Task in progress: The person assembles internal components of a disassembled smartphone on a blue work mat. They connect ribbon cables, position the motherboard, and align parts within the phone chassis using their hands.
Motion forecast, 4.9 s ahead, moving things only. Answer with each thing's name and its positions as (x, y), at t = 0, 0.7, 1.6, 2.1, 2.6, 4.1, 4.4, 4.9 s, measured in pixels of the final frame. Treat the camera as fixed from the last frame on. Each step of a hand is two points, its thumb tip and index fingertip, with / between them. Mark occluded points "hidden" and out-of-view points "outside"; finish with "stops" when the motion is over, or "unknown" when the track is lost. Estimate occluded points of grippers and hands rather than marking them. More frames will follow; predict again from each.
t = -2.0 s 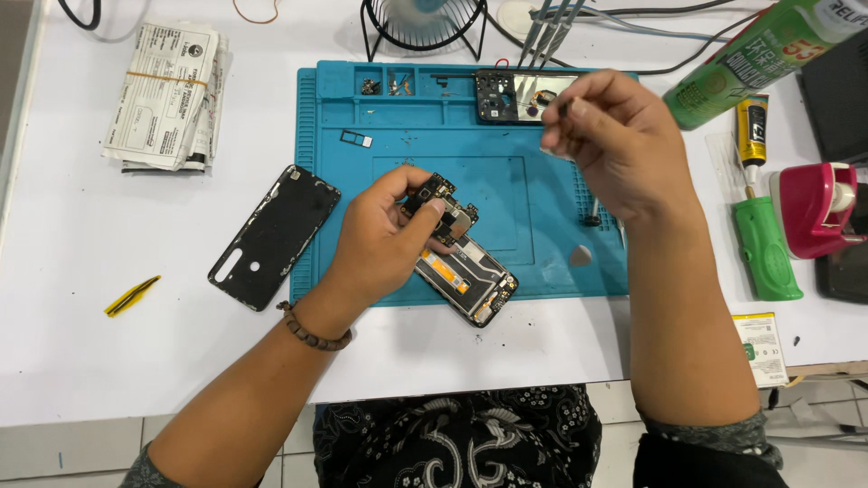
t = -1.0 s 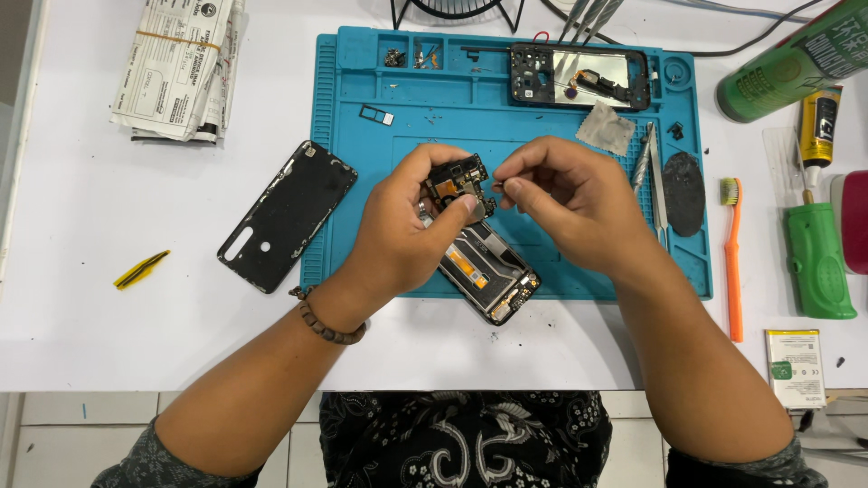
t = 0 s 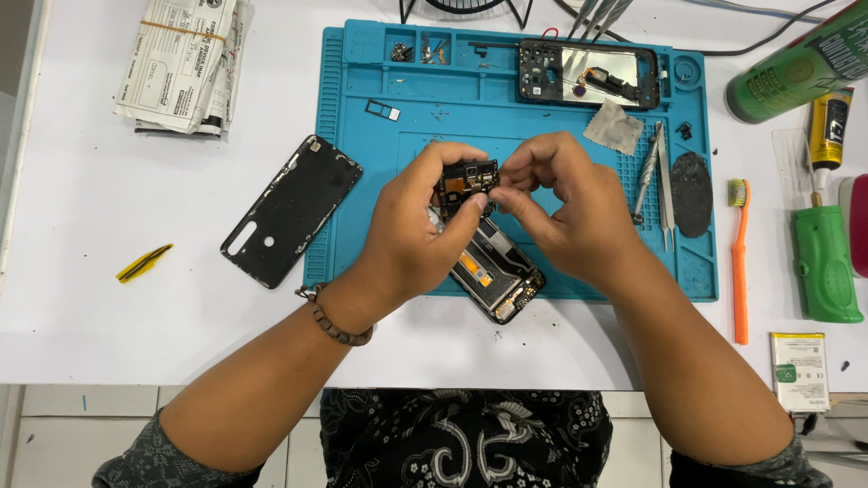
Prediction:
left hand: (479, 197)/(484, 162) (466, 200)/(470, 163) (469, 200)/(476, 137) (473, 203)/(475, 145) (470, 198)/(471, 137) (466, 207)/(465, 157) (468, 207)/(473, 143) (472, 207)/(474, 143)
right hand: (495, 197)/(512, 166) (490, 202)/(498, 159) (495, 194)/(495, 194) (502, 193)/(500, 201) (498, 201)/(504, 166) (484, 213)/(487, 188) (492, 209)/(493, 185) (492, 209)/(493, 176)

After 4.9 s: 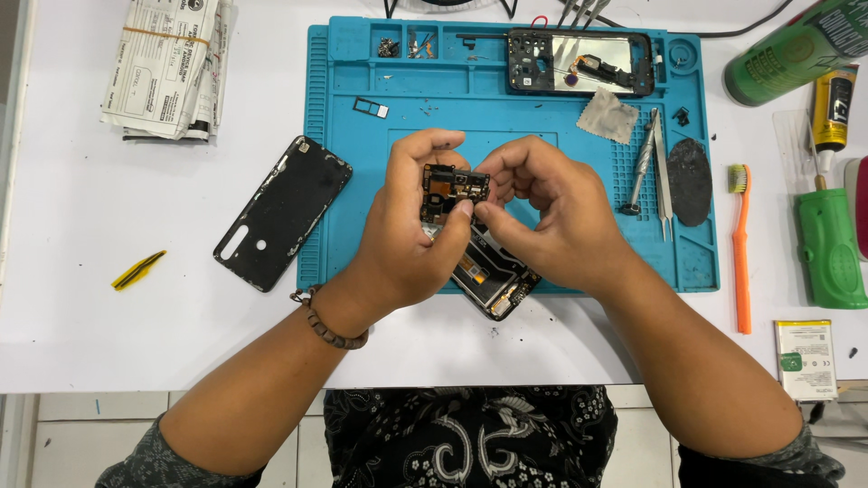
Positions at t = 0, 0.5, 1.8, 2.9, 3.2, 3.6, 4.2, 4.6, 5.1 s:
black phone motherboard: (454, 191) (451, 189) (459, 188) (467, 195) (467, 200) (465, 208) (469, 211) (465, 199) (499, 146)
left hand: (458, 203)/(457, 137) (456, 199)/(446, 146) (464, 198)/(458, 141) (448, 169)/(437, 131) (448, 172)/(436, 133) (456, 183)/(440, 143) (458, 184)/(446, 146) (449, 168)/(433, 138) (437, 167)/(410, 122)
right hand: (480, 205)/(479, 170) (475, 206)/(476, 175) (499, 178)/(497, 186) (500, 172)/(494, 176) (496, 176)/(495, 180) (486, 184)/(485, 190) (486, 186)/(482, 191) (500, 170)/(495, 181) (514, 157)/(516, 149)

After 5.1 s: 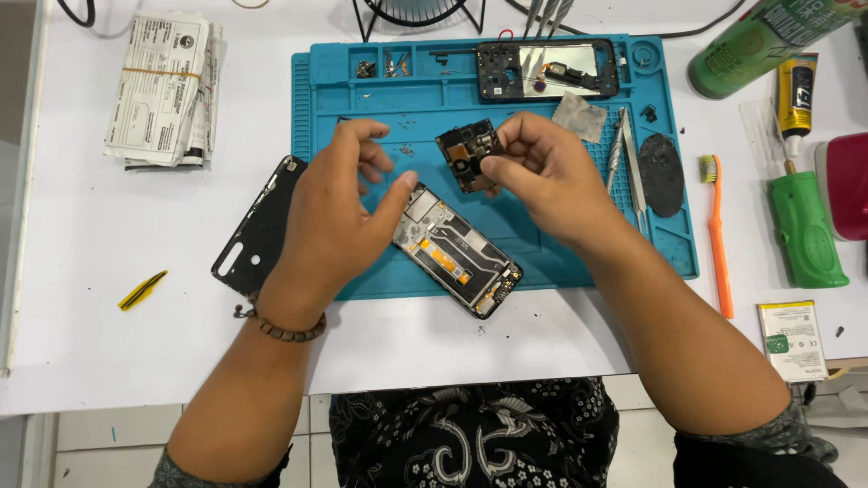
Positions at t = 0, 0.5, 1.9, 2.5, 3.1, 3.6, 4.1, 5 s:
black phone motherboard: (471, 153) (487, 132) (535, 82) (518, 106) (507, 119) (509, 118) (502, 131) (486, 162)
open phone chassis with orange ribbon: (453, 249) (457, 251) (488, 194) (490, 198) (486, 202) (487, 203) (490, 205) (482, 211)
left hand: (410, 177)/(382, 137) (405, 224)/(402, 172) (478, 153)/(440, 104) (484, 165)/(472, 148) (480, 165)/(478, 137) (488, 178)/(473, 137) (493, 186)/(471, 141) (489, 192)/(445, 113)
right hand: (485, 163)/(487, 155) (502, 145)/(501, 124) (541, 114)/(559, 70) (548, 111)/(551, 104) (539, 120)/(542, 111) (541, 116)/(543, 102) (531, 131)/(542, 120) (516, 157)/(521, 151)

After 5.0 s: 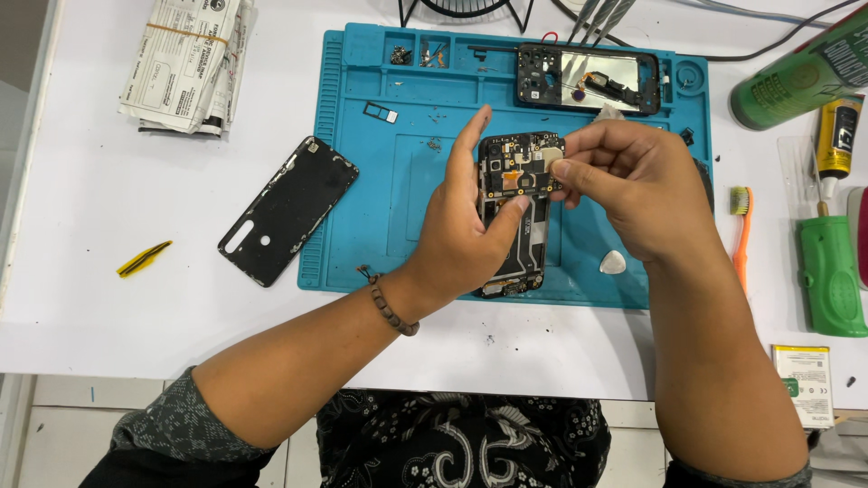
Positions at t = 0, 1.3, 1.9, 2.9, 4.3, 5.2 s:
left hand: (523, 199)/(487, 111) (522, 203)/(490, 110) (524, 205)/(498, 119) (510, 211)/(513, 108) (501, 193)/(498, 94) (501, 186)/(502, 96)

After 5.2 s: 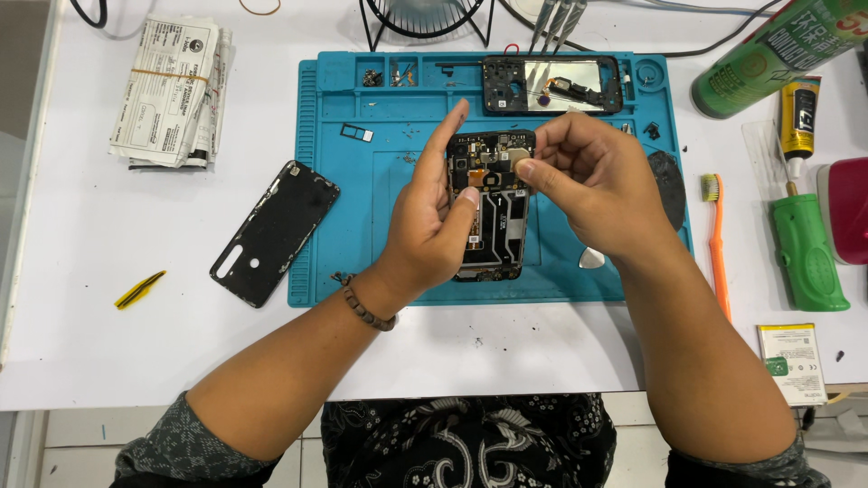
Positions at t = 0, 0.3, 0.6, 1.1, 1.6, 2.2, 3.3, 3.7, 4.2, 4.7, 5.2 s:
black phone motherboard: (491, 163) (491, 163) (494, 161) (490, 163) (483, 166) (458, 163) (450, 166) (450, 167) (443, 159) stops
open phone chassis with orange ribbon: (490, 207) (490, 207) (493, 204) (488, 208) (485, 209) (463, 216) (464, 220) (465, 222) (475, 210) stops
thin black antenna cable: hidden hidden hidden hidden hidden hidden hidden (508, 17) (589, 46) (561, 127) (540, 148)
left hand: (469, 192)/(461, 108) (470, 191)/(460, 107) (473, 188)/(462, 108) (489, 193)/(467, 109) (486, 195)/(471, 120) (467, 172)/(450, 133) (464, 173)/(454, 145) (459, 168)/(453, 154) (455, 160)/(443, 136) (457, 163)/(458, 127) (445, 161)/(444, 119)
right hand: (520, 166)/(532, 156) (520, 167)/(532, 157) (524, 165)/(537, 156) (516, 167)/(530, 161) (513, 170)/(524, 162) (496, 165)/(495, 143) (504, 81)/(505, 69) (501, 68)/(506, 71) (595, 37)/(597, 41) (561, 137)/(560, 119) (544, 159)/(533, 144)

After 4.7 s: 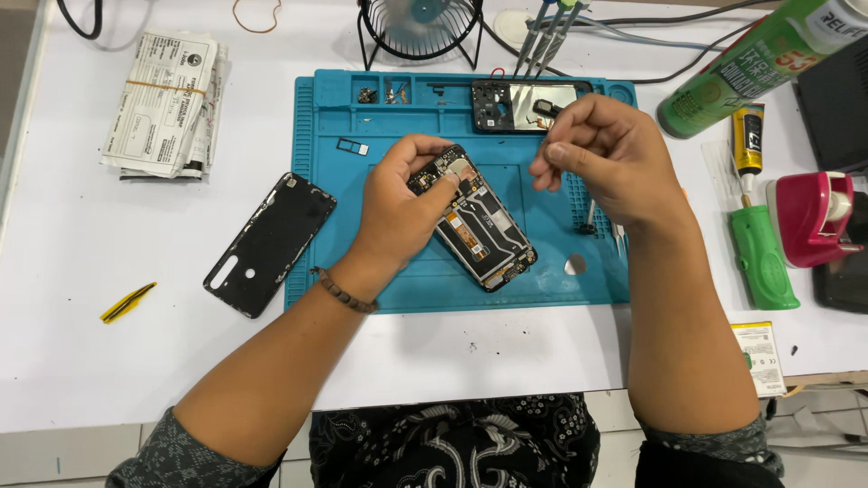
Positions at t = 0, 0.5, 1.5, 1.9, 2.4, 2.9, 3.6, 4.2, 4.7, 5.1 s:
black phone motherboard: (442, 175) (442, 174) (436, 166) (430, 164) (427, 170) (428, 169) (433, 170) (453, 179) (453, 182) (453, 189)
open phone chassis with orange ribbon: (472, 217) (471, 216) (467, 207) (465, 200) (468, 195) (469, 196) (474, 197) (481, 206) stops
thin black antenna cable: (548, 144) (530, 162) (530, 161) (528, 164) (520, 163) (492, 151) (498, 174) (490, 171) (499, 176) (495, 180)
left hand: (453, 175)/(454, 142) (443, 173)/(442, 134) (446, 174)/(443, 135) (440, 165)/(436, 125) (430, 169)/(424, 135) (438, 171)/(428, 132) (438, 156)/(449, 173) (460, 169)/(471, 187) (461, 195)/(472, 143) (452, 189)/(464, 159)
right hand: (549, 152)/(547, 136) (533, 172)/(523, 158) (533, 169)/(527, 166) (529, 172)/(526, 168) (523, 175)/(522, 173) (520, 181)/(516, 178) (525, 187)/(522, 188) (485, 187)/(486, 160) (499, 181)/(505, 185) (500, 183)/(509, 190)

